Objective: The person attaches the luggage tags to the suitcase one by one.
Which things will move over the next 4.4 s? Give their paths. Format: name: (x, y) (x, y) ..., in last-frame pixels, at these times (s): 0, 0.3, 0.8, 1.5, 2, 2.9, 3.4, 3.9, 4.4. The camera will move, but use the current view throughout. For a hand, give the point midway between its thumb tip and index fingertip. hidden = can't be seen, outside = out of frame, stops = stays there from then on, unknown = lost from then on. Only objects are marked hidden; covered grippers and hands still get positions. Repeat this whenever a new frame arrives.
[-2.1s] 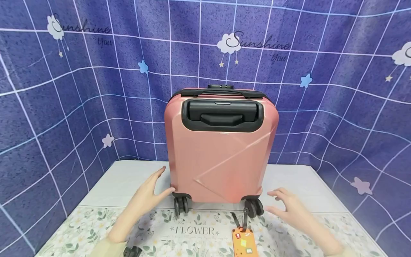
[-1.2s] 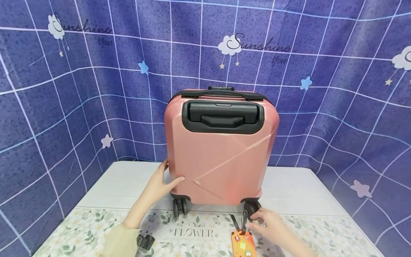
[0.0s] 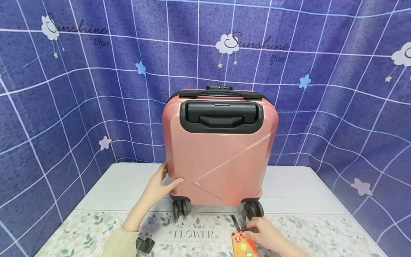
orange luggage tag with black strap: (245, 246) (245, 248) (244, 248) (247, 246) (248, 245) (252, 245) (252, 243) (255, 241) (257, 235)
right hand: (239, 235) (239, 236) (239, 237) (242, 233) (243, 231) (246, 231) (247, 228) (250, 225) (251, 218)

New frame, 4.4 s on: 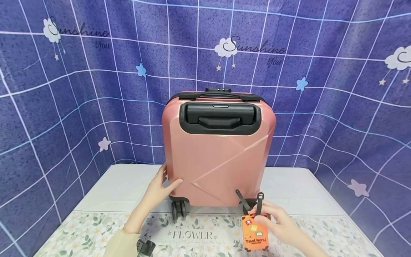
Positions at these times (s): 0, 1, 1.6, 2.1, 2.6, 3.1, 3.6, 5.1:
orange luggage tag with black strap: (255, 233) (251, 213) (257, 208) (256, 200) (257, 186) (256, 177) (258, 166) (252, 128)
right hand: (249, 216) (251, 199) (257, 193) (258, 184) (258, 172) (258, 162) (259, 149) (252, 107)

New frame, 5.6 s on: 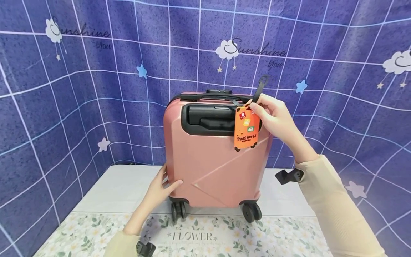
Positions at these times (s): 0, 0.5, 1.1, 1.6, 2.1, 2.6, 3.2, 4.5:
orange luggage tag with black strap: (247, 128) (244, 124) (241, 122) (238, 118) stops
right hand: (244, 106) (239, 102) (236, 101) (232, 99) (232, 98) (228, 98) stops

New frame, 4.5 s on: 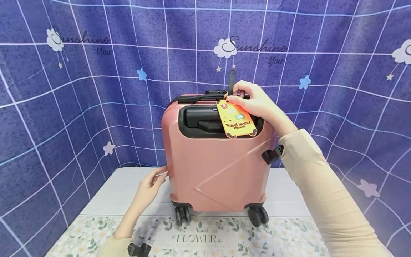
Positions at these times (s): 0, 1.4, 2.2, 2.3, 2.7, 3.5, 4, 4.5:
left hand: (162, 171) (158, 142) (158, 116) (160, 113) (167, 101) (198, 85) (211, 81) (208, 94)

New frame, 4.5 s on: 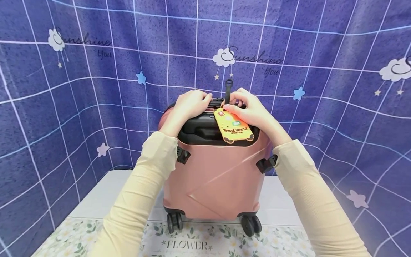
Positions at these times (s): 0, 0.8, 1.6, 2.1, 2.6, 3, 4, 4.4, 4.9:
orange luggage tag with black strap: (233, 125) (234, 122) (229, 123) stops
left hand: (206, 100) (210, 94) (210, 94) (210, 91) (212, 91) (212, 97) stops
right hand: (224, 106) (224, 107) (220, 100) (219, 100) (219, 97) (221, 92) stops

